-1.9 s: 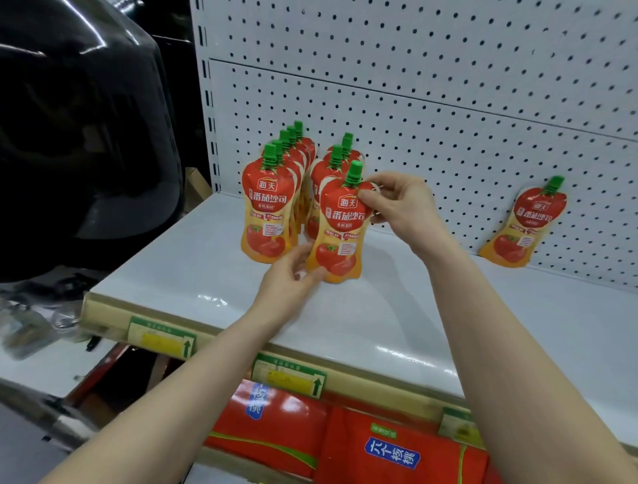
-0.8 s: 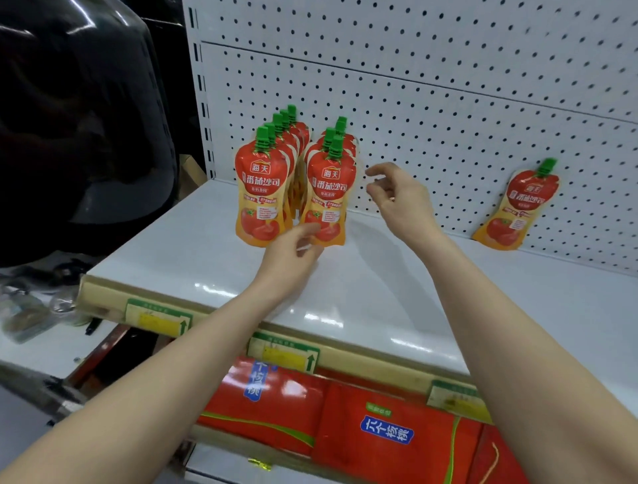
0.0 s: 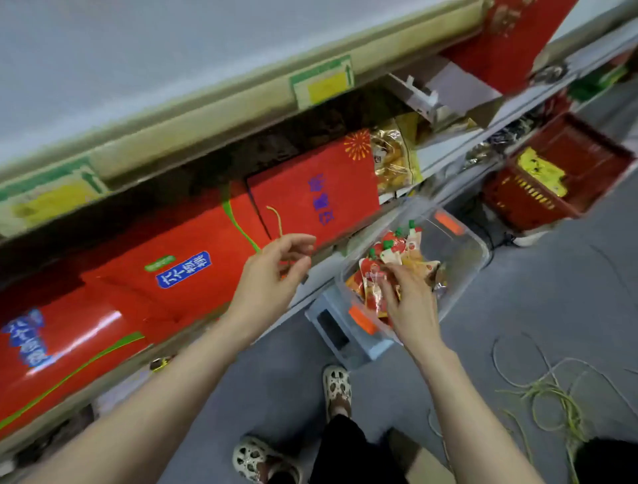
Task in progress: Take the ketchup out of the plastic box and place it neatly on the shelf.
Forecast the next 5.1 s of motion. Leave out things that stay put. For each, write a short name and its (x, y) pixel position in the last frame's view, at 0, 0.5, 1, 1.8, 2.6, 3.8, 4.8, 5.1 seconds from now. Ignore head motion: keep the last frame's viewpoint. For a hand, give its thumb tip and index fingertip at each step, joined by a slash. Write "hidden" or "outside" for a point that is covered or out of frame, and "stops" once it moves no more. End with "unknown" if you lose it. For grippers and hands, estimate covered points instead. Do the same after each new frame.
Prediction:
red ketchup pouch with green cap: hidden (394, 269) (410, 275) (392, 259) outside outside stops
red ketchup pouch with green cap: (374, 284) (386, 277) (384, 275) (346, 282) outside outside outside outside
left hand: (305, 261)/(316, 243) (386, 284)/(376, 261) (390, 281)/(373, 267) (346, 271)/(345, 265) outside outside outside outside
right hand: (383, 281)/(382, 268) (391, 283)/(406, 268) (403, 269)/(409, 264) (386, 240)/(386, 239) outside outside outside outside

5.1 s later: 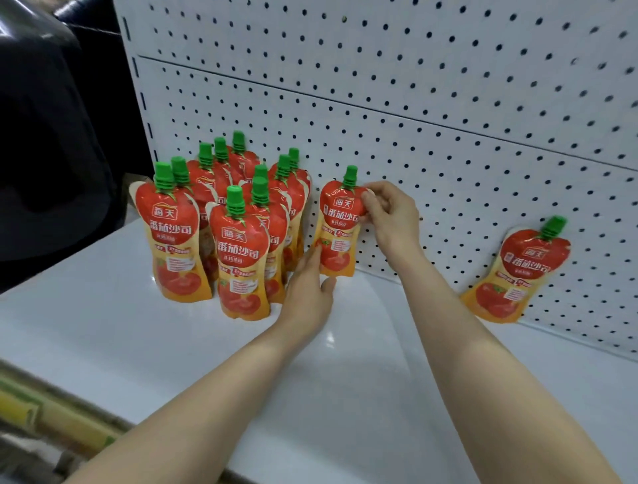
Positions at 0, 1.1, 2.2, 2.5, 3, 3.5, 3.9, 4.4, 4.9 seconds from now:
red ketchup pouch with green cap: hidden hidden outside outside outside outside outside outside (322, 284)
red ketchup pouch with green cap: hidden hidden outside outside outside outside outside outside (209, 309)
left hand: (332, 274)/(319, 240) outside outside outside outside outside outside outside/(89, 475) (186, 261)/(191, 248)
right hand: (367, 194)/(358, 193) outside outside outside outside outside outside outside/(406, 464) (338, 222)/(347, 218)

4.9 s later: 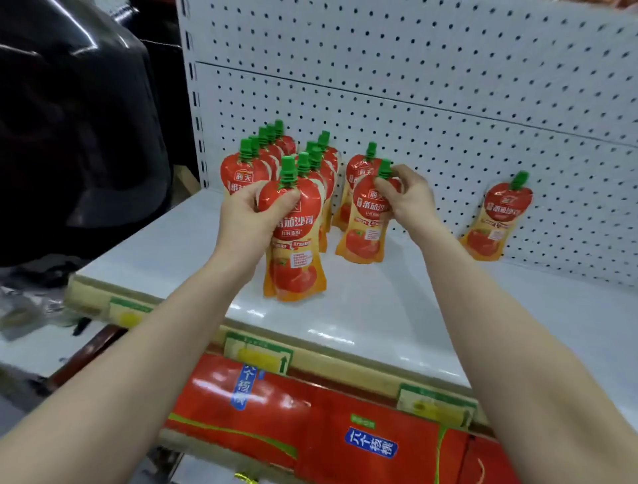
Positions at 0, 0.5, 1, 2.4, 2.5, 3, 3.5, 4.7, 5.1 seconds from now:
red ketchup pouch with green cap: (368, 218) (356, 197) (381, 181) (381, 181) (381, 181) hidden hidden hidden hidden
red ketchup pouch with green cap: (293, 237) (306, 234) (345, 248) (353, 205) (351, 200) stops
left hand: (297, 190)/(294, 185) (312, 189)/(310, 185) (355, 203)/(351, 203) (361, 258)/(348, 230) (362, 259)/(356, 231) (510, 450)/(526, 434) outside outside outside
right hand: (374, 176)/(378, 174) (370, 167)/(370, 168) (366, 213)/(369, 216) (391, 195)/(391, 187) (404, 212)/(405, 205) outside outside outside outside

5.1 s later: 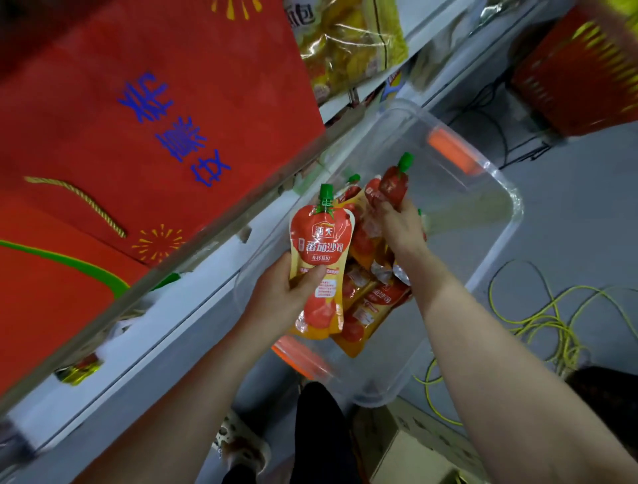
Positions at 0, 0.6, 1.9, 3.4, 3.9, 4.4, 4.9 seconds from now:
red ketchup pouch with green cap: (379, 215) outside hidden hidden hidden hidden hidden
red ketchup pouch with green cap: (320, 267) outside hidden hidden hidden hidden hidden
left hand: (325, 264)/(322, 251) outside unknown
right hand: (377, 195)/(377, 193) (79, 482)/(69, 443) unknown

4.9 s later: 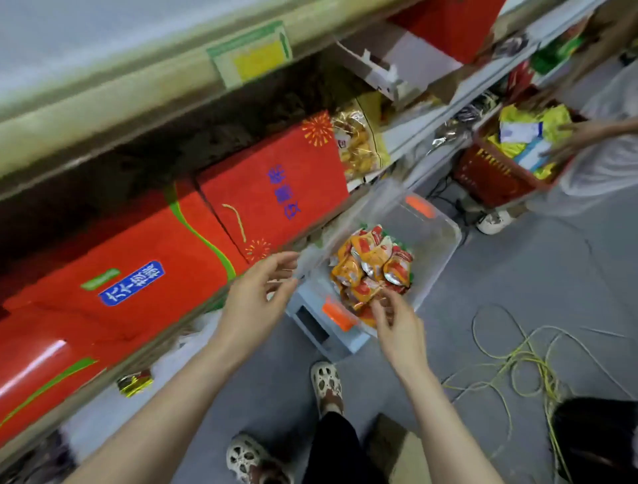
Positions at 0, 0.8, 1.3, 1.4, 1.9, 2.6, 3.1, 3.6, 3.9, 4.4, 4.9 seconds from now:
red ketchup pouch with green cap: hidden (391, 256) (381, 254) (379, 256) (377, 256) (112, 304) hidden outside outside hidden hidden
red ketchup pouch with green cap: hidden (372, 239) (362, 254) (358, 255) (337, 255) outside hidden hidden hidden hidden outside
left hand: (294, 282)/(300, 258) (375, 253)/(371, 245) (364, 267)/(359, 258) (362, 267)/(356, 259) (341, 259)/(336, 252) (19, 358)/(7, 342) unknown
right hand: (375, 304)/(376, 293) (383, 255)/(400, 244) (366, 245)/(393, 253) (365, 250)/(390, 252) (363, 243)/(361, 251) (133, 242)/(120, 230) unknown

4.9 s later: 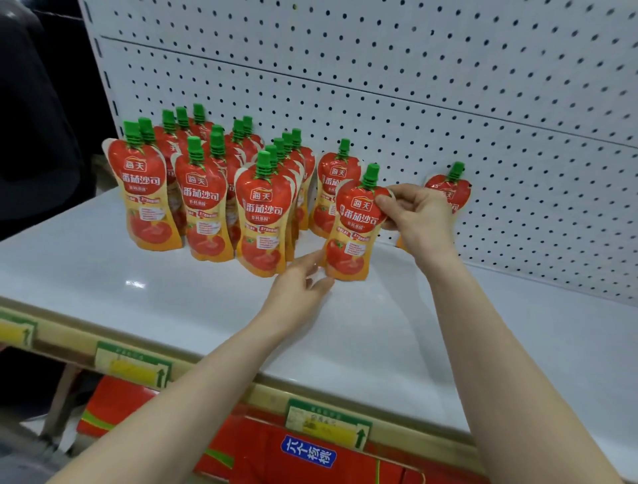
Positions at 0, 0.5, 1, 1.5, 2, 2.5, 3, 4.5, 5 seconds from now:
red ketchup pouch with green cap: (354, 230) (332, 204) stops
red ketchup pouch with green cap: hidden hidden hidden hidden hidden hidden outside outside (357, 340)
red ketchup pouch with green cap: hidden hidden hidden hidden hidden outside outside outside (202, 325)
left hand: (332, 275)/(329, 245) (334, 254)/(317, 225) (334, 251)/(317, 223) (361, 340)/(376, 319) outside outside outside outside (211, 316)/(217, 301)
right hand: (379, 197)/(377, 195) (350, 173)/(346, 172) (354, 175)/(354, 168) (471, 378)/(465, 366) outside outside outside outside (384, 294)/(379, 297)

